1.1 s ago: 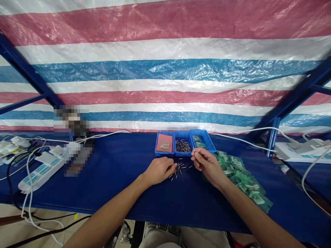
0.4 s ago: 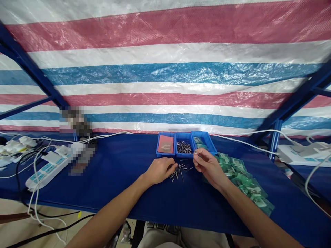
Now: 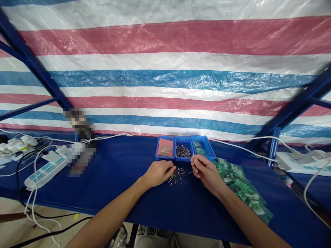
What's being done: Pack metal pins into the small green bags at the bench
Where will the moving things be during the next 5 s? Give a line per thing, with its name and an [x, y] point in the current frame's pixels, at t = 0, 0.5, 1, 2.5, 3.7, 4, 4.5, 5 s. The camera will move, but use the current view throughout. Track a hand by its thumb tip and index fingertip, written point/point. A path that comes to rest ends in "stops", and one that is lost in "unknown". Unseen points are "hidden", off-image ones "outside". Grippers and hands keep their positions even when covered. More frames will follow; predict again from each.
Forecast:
small bunch of metal pins: [192, 158] [193, 157] [192, 158] [193, 157] [181, 168] [188, 158] [191, 157] [191, 158]
left hand: [175, 167]/[171, 170] [174, 166]/[169, 172] [176, 169]/[169, 175] [176, 169]/[172, 172] [178, 170]/[177, 166] [182, 180]/[181, 171] [182, 184]/[182, 171] [180, 179]/[181, 172]
right hand: [194, 158]/[191, 160] [194, 158]/[192, 159] [193, 159]/[192, 159] [194, 155]/[193, 163] [184, 167]/[182, 170] [192, 160]/[188, 160] [193, 158]/[190, 158] [192, 160]/[190, 160]

